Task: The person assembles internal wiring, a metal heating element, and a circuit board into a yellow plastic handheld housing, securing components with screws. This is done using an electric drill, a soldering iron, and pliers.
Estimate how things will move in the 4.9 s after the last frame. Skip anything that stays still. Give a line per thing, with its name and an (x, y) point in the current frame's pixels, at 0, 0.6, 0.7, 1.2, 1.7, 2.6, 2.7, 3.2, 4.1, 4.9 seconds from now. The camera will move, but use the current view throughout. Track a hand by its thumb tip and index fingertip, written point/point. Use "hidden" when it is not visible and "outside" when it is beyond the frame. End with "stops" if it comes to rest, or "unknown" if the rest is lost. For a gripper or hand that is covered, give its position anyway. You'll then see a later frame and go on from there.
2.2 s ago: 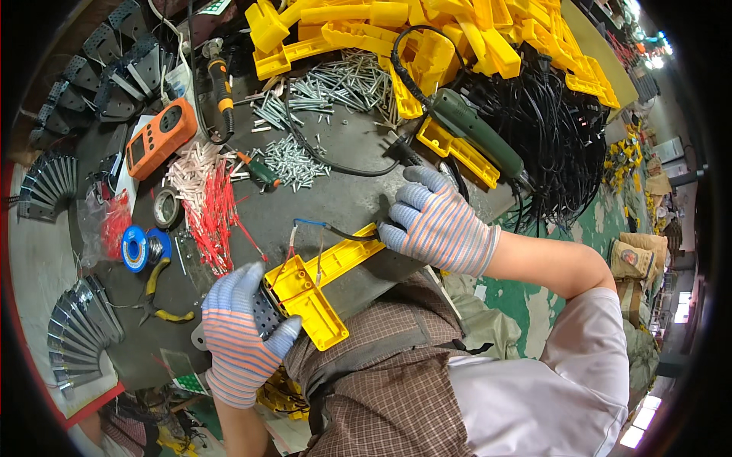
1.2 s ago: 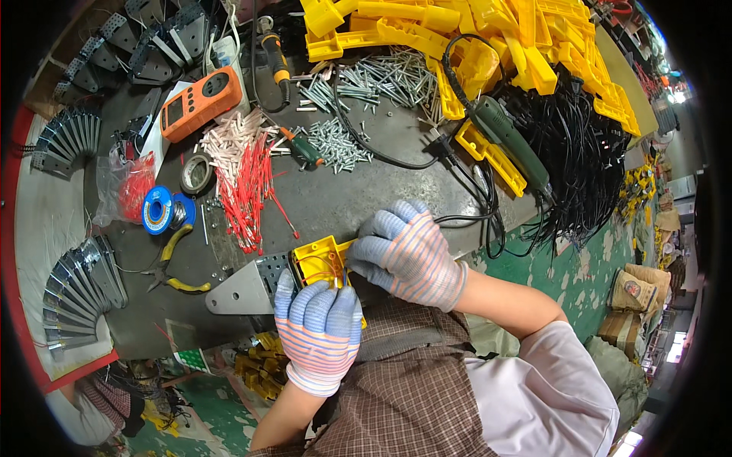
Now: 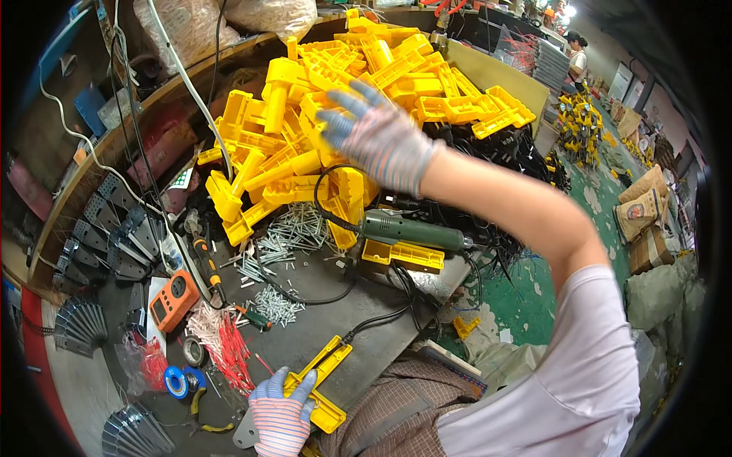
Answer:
yellow housing base with metal heating plate: (303, 388) (309, 389) (307, 391) (308, 386) (306, 386) (280, 402) (277, 402) (274, 404) (289, 400) (292, 402)
yellow housing cover half: hidden (405, 61) (396, 72) (408, 312) (373, 336) (316, 387) (310, 388) (307, 386) (315, 377) (325, 389)
left hand: (309, 405)/(310, 375) (320, 407)/(321, 378) (319, 409)/(319, 380) (318, 404)/(322, 374) (323, 401)/(323, 374) (355, 425)/(323, 404) (349, 419)/(313, 395) (346, 415)/(317, 392) (365, 398)/(338, 388) (280, 334)/(271, 316)
right hand: (347, 146)/(334, 138) (390, 115)/(386, 115) (404, 114)/(397, 111) (351, 329)/(360, 325) (328, 332)/(332, 329) (338, 374)/(316, 355) (324, 373)/(310, 356) (309, 366)/(293, 349) (334, 359)/(317, 348) (318, 304)/(305, 296)

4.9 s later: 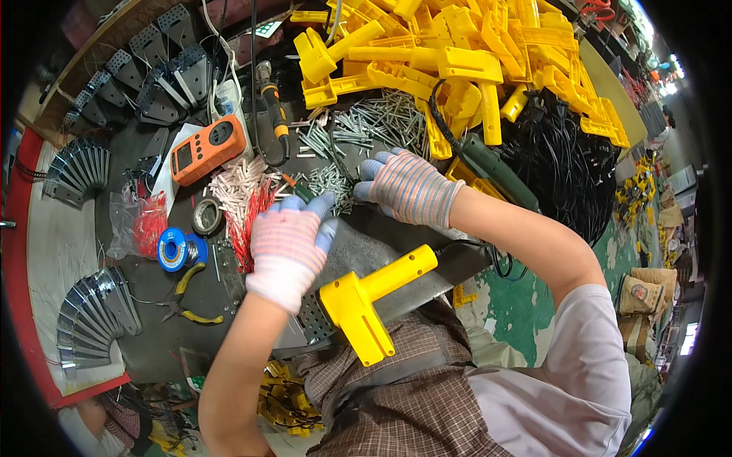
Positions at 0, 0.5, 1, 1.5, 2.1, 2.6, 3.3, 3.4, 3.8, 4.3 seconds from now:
yellow housing base with metal heating plate: (318, 314) (318, 314) (318, 314) (318, 314) (318, 314) (318, 314) (317, 292) (320, 290) (324, 297) (325, 297)
yellow housing cover half: (357, 304) (357, 304) (357, 304) (357, 304) (357, 304) (357, 304) (362, 283) (365, 279) (366, 294) (365, 293)
small green and orange screwdriver: (301, 191) (278, 190) (281, 179) stops
left hand: (327, 224)/(324, 200) (298, 224)/(297, 208) (282, 223)/(280, 207) (303, 210)/(303, 196) (287, 264)/(283, 250) (358, 371)/(349, 363) (399, 340)/(384, 322) (409, 330)/(388, 318) (400, 342)/(385, 327) (301, 215)/(296, 199)
right hand: (378, 207)/(368, 193) (379, 199)/(377, 192) (378, 203)/(372, 191) (361, 207)/(353, 198) (364, 198)/(362, 194) (396, 368)/(390, 356) (386, 294)/(389, 277) (365, 272)/(371, 257) (347, 269)/(344, 254) (356, 210)/(358, 204)

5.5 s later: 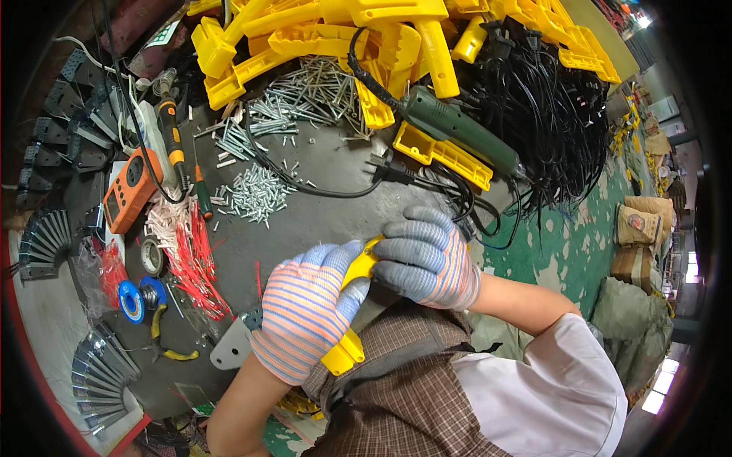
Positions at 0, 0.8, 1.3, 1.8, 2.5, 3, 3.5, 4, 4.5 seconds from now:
yellow housing base with metal heating plate: (254, 324) (259, 331) (257, 336) (257, 336) (284, 332) (281, 334) (293, 340) (265, 328) (269, 325)
yellow housing cover half: (352, 291) (348, 288) (318, 331) (318, 331) (326, 341) (312, 341) (325, 331) (362, 285) (358, 267)
green electric screwdriver: (461, 130) (461, 130) (461, 130) (461, 130) (461, 130) (461, 130) (461, 130) (454, 134) (496, 119)
long silver screws: hidden hidden (284, 190) (349, 327) (342, 316) (324, 317) hidden hidden hidden
left hand: (363, 288)/(354, 250) (375, 297)/(343, 255) (310, 273)/(277, 232) (278, 294)/(275, 266) (323, 281)/(333, 260) (325, 290)/(330, 279) (315, 294)/(295, 286) (359, 299)/(339, 259) (365, 281)/(339, 246)
right hand: (392, 281)/(387, 270) (289, 125)/(288, 123) (310, 202)/(316, 189) (375, 336)/(368, 322) (353, 327)/(347, 308) (341, 322)/(335, 306) (370, 339)/(354, 315) (484, 176)/(466, 114) (456, 195)/(404, 149)

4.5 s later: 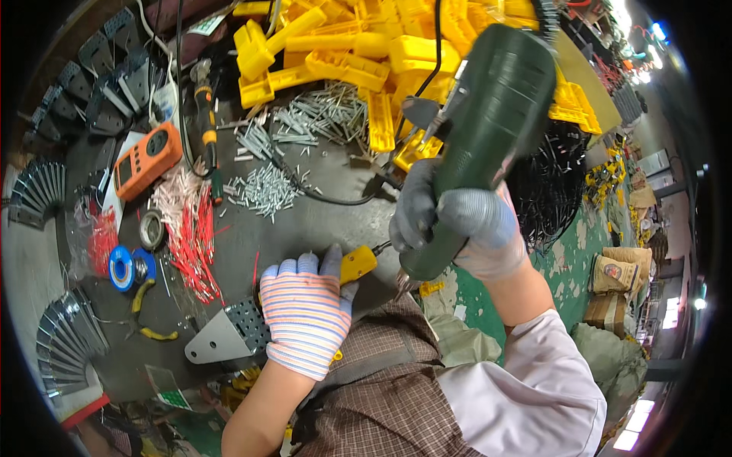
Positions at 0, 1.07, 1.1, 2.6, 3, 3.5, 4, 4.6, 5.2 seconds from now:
yellow housing base with metal heating plate: (249, 323) (261, 328) (262, 326) (284, 309) (251, 264) (274, 268) (282, 267) (276, 265) (279, 319)
yellow housing cover half: (349, 271) (352, 271) (352, 270) (306, 311) (280, 270) (276, 276) (271, 284) (263, 278) (307, 315)
green electric screwdriver: (480, 149) (519, 289) (507, 292) (196, 300) (403, 423) (384, 374) outside (385, 332) (449, 240)
left hand: (351, 287)/(332, 252) (346, 289)/(330, 256) (347, 287)/(330, 255) (338, 356)/(321, 338) (318, 324)/(299, 288) (277, 297)/(241, 260) (280, 294)/(244, 256) (281, 294)/(245, 259) (302, 340)/(261, 299)
right hand: (448, 195)/(410, 166) (363, 279)/(373, 261) (364, 281)/(374, 260) (192, 347)/(180, 242) (327, 420)/(298, 300) (319, 394)/(335, 334) (361, 455)/(292, 403) (291, 367)/(303, 336) (493, 198)/(459, 171)

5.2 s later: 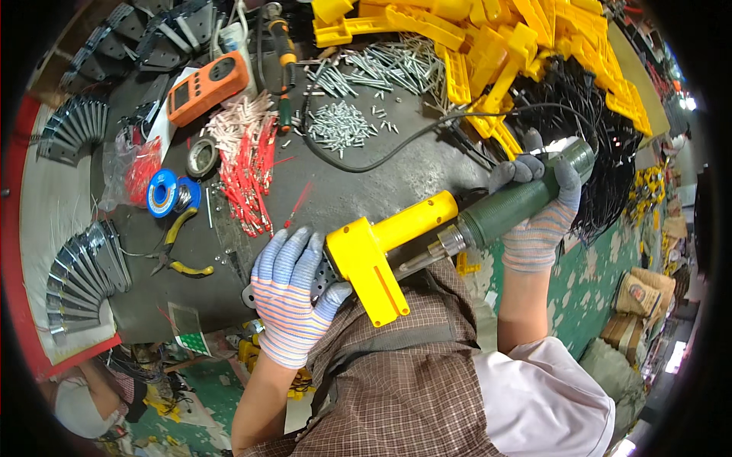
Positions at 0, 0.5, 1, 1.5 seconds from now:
green electric screwdriver: (520, 199) (503, 194) (502, 193) (493, 170)
right hand: (564, 163)/(533, 135) (544, 158)/(513, 131) (537, 159)/(511, 134) (530, 132)/(499, 109)

